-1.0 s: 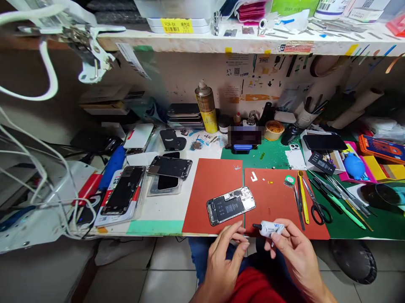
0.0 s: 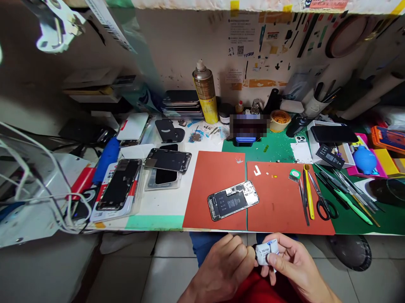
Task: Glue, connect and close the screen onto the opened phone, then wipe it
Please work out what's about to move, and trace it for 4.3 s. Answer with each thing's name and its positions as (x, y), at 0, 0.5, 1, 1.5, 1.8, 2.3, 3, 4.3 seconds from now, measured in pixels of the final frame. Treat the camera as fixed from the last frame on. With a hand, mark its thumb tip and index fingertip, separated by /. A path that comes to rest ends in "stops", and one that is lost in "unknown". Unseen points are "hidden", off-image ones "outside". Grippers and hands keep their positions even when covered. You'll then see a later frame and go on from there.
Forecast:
white and blue glue tube: (266, 252) (267, 249) (265, 247) (256, 238) (250, 205) (226, 200) (221, 200) (217, 198)
left hand: (249, 259)/(253, 259) (250, 254)/(255, 251) (250, 256)/(245, 259) (212, 244)/(215, 263) (209, 247)/(214, 245) (218, 243)/(220, 238) (219, 238)/(220, 240) (232, 241)/(220, 242)
right hand: (267, 255)/(260, 252) (268, 255)/(259, 245) (266, 255)/(259, 243) (254, 243)/(255, 227) (251, 215)/(250, 201) (229, 209)/(225, 199) (227, 206)/(216, 196) (226, 205)/(213, 192)

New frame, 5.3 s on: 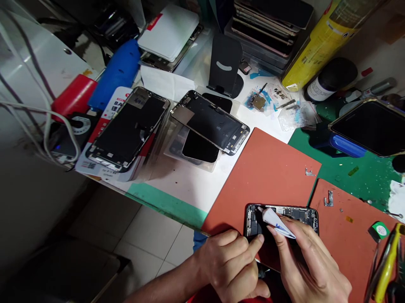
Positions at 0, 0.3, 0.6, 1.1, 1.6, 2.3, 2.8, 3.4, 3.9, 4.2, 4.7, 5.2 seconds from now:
white and blue glue tube: (277, 223) (278, 223) (280, 223) (281, 224) (282, 224) (284, 224) (286, 224) (290, 225) (292, 225) (293, 225) (295, 225) (297, 226)
left hand: (274, 286)/(244, 268) (273, 286)/(244, 267) (271, 291)/(244, 267) (277, 299)/(244, 270) (275, 298)/(242, 272) (273, 295)/(244, 268) (271, 290)/(243, 268) (260, 295)/(246, 268) (260, 292)/(248, 268) (260, 294)/(248, 269) (259, 290)/(248, 269) (262, 289)/(250, 269)
right hand: (279, 227)/(280, 224) (280, 227)/(283, 223) (282, 228)/(283, 223) (282, 228)/(285, 224) (283, 228)/(287, 221) (285, 228)/(289, 222) (288, 229)/(292, 223) (291, 229)/(300, 222) (293, 231)/(302, 223) (293, 232)/(303, 223) (298, 232)/(300, 225) (297, 231)/(303, 228)

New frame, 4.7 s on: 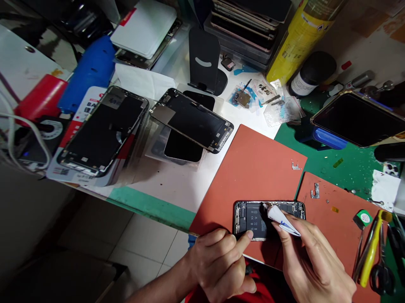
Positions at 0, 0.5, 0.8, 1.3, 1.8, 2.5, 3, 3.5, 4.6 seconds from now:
white and blue glue tube: (282, 220) (284, 220) (286, 221) (288, 221) (290, 221) (294, 222) (296, 221) (298, 221) (303, 222)
right hand: (285, 226)/(286, 219) (284, 225)/(288, 222) (285, 223)/(290, 220) (288, 224)/(292, 219) (290, 225)/(295, 218) (293, 225)/(300, 218) (294, 224)/(301, 220) (298, 225)/(303, 223) (303, 226)/(309, 222)

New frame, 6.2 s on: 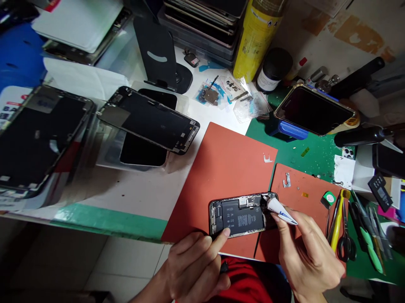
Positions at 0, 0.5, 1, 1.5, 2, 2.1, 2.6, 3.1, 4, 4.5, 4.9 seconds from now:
white and blue glue tube: (280, 211) (282, 211) (284, 211) (285, 211) (287, 211) (288, 211) (290, 210) (292, 211) (295, 211) stops
right hand: (282, 216)/(284, 210) (284, 215)/(285, 210) (284, 214)/(287, 212) (284, 215)/(288, 212) (286, 214)/(291, 211) (287, 214)/(292, 211) (288, 214)/(292, 210) (291, 213)/(294, 209) (293, 213)/(297, 210) (294, 212)/(297, 210) (295, 216)/(298, 213)

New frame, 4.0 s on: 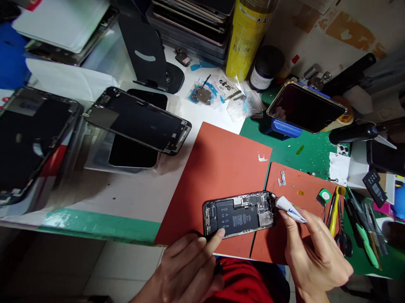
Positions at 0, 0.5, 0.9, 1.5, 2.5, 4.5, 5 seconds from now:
white and blue glue tube: (289, 210) (290, 210) (290, 212) (288, 217) (287, 221) (289, 231) (290, 233)
right hand: (288, 212)/(291, 209) (289, 211)/(292, 209) (290, 214)/(292, 211) (285, 218)/(294, 217) (286, 223)/(291, 217) (295, 244)/(288, 230) (290, 243)/(286, 236)

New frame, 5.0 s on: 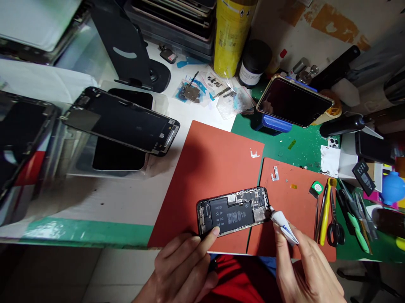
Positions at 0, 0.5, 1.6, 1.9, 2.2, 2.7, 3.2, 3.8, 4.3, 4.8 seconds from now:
white and blue glue tube: (283, 226) (285, 229) (286, 234) (286, 235) (285, 237) (287, 240) (286, 239) (296, 252) (273, 301) (285, 270)
small black glue cap: (213, 266) (212, 265) (212, 265) (212, 265) (212, 265) hidden hidden hidden hidden (194, 244)
left hand: (210, 268)/(208, 263) (208, 266)/(207, 265) (209, 271)/(207, 266) (210, 270)/(207, 264) (210, 271)/(208, 265) (209, 269)/(208, 264) (208, 266)/(209, 265) (198, 260)/(205, 270) (212, 217)/(215, 217) (188, 243)/(203, 224)
right hand: (284, 237)/(280, 230) (289, 237)/(282, 232) (284, 239)/(287, 234) (284, 238)/(288, 236) (285, 244)/(287, 239) (288, 240)/(289, 240) (287, 239)/(290, 237) (293, 260)/(288, 248) outside/(267, 282) (295, 276)/(273, 245)

